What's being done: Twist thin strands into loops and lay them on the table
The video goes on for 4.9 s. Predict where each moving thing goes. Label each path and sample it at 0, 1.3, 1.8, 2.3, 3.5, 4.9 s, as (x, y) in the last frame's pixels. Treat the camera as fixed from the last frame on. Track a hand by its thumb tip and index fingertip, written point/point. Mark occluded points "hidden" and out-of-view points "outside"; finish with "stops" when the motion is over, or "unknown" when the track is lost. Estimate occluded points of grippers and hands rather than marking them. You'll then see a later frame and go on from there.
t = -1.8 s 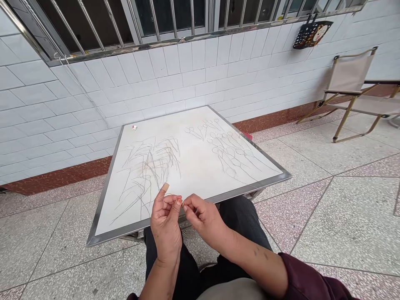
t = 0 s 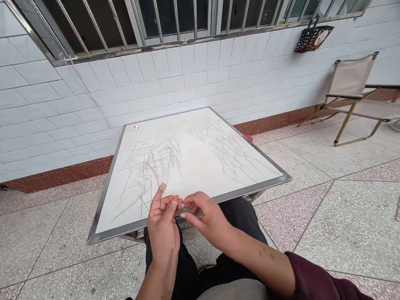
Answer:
thin wire strand: (182, 206) (185, 205) (187, 201) (196, 203) (210, 209) (192, 207)
left hand: (176, 198)/(163, 185) (182, 200)/(168, 187) (187, 204)/(172, 187) (197, 208)/(183, 188) (205, 239)/(198, 218) (185, 216)/(183, 199)
right hand: (187, 211)/(186, 206) (188, 209)/(187, 210) (189, 202)/(187, 197) (193, 196)/(190, 199) (211, 186)/(209, 189) (198, 201)/(192, 203)

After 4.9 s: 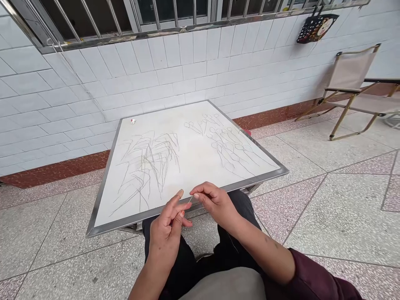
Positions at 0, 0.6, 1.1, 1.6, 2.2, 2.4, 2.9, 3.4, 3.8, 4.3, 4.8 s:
thin wire strand: (190, 200) (191, 199) (188, 201) (189, 199) (197, 200) (193, 200) (192, 199) (190, 203) (193, 206) (194, 209) (206, 205)
left hand: (183, 209)/(181, 192) (173, 206)/(167, 188) (178, 212)/(172, 190) (181, 200)/(182, 181) (177, 187)/(180, 172) (175, 185)/(179, 170) (171, 182)/(175, 169) (166, 182)/(172, 171) (162, 182)/(168, 171) (166, 185)/(172, 174) (161, 178)/(161, 167)
right hand: (195, 194)/(190, 196) (199, 190)/(195, 193) (198, 191)/(195, 195) (194, 199)/(193, 200) (199, 198)/(191, 204) (198, 206)/(192, 212) (199, 208)/(195, 216) (198, 213)/(193, 218) (203, 219)/(198, 221) (206, 219)/(204, 226) (198, 196)/(198, 200)

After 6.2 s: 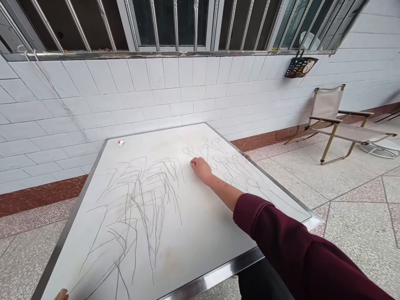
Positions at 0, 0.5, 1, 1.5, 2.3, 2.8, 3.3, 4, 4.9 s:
thin wire strand: (189, 154) (188, 157) (198, 153) stops
thin wire strand: (100, 254) (99, 267) (97, 292) (189, 274) outside outside outside outside outside
right hand: (192, 164)/(191, 165) (195, 162)/(197, 159) (200, 210)/(201, 214) outside outside outside outside outside outside

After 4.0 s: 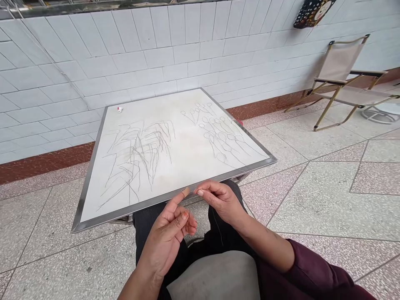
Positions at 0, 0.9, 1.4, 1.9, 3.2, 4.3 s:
thin wire strand: (194, 193) (190, 200) (190, 201) (188, 205) (197, 203) (197, 198)
left hand: (188, 210)/(187, 190) (178, 222)/(182, 199) (177, 212)/(173, 188) (183, 212)/(181, 189) (191, 204)/(194, 182) (189, 199)/(193, 178)
right hand: (197, 192)/(196, 195) (195, 201)/(192, 209) (196, 198)/(192, 203) (196, 203)/(189, 208) (199, 200)/(194, 206) (202, 200)/(194, 199)

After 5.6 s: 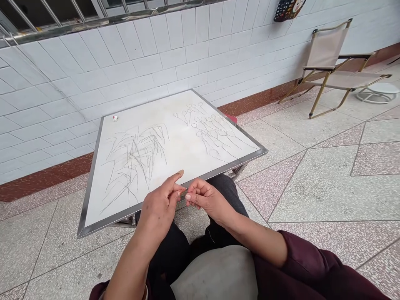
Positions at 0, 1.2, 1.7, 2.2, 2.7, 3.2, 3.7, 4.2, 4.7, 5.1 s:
thin wire strand: (185, 193) (182, 195) (182, 197) (180, 199) (180, 201) (178, 203) (176, 203) (176, 202) (172, 208) (171, 206)
left hand: (179, 189)/(184, 173) (178, 191)/(181, 174) (177, 195)/(181, 178) (176, 194)/(178, 177) (177, 195)/(175, 177) (175, 195)/(174, 178) (173, 193)/(169, 176) (171, 195)/(170, 181) (159, 197)/(159, 183) (151, 194)/(147, 181)
right hand: (184, 195)/(190, 197) (183, 194)/(183, 200) (181, 199)/(183, 203) (181, 202)/(180, 204) (181, 204)/(182, 206) (182, 211)/(182, 209) (180, 209)/(181, 210) (180, 207)/(176, 211) (182, 214)/(184, 221) (188, 216)/(187, 222)

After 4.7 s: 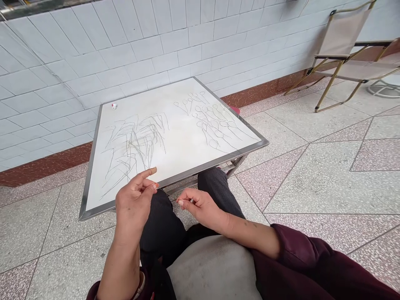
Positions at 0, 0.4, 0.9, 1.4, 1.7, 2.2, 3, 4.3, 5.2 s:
thin wire strand: (169, 195) (168, 193) (166, 193) (165, 193) (166, 194) (165, 191) (163, 163) (167, 146) (161, 157)
left hand: (156, 184)/(156, 171) (148, 180)/(144, 168) (146, 180)/(140, 168) (144, 181)/(138, 169) (146, 181)/(141, 169) (154, 182)/(150, 170) (134, 175)/(131, 165) (148, 152)/(142, 147) (153, 155)/(149, 149)
right hand: (178, 201)/(180, 208) (184, 203)/(183, 209) (184, 204)/(183, 209) (186, 205)/(181, 206) (185, 204)/(184, 203) (175, 198)/(173, 201) (181, 177)/(180, 182) (170, 151)/(168, 145) (162, 153)/(163, 158)

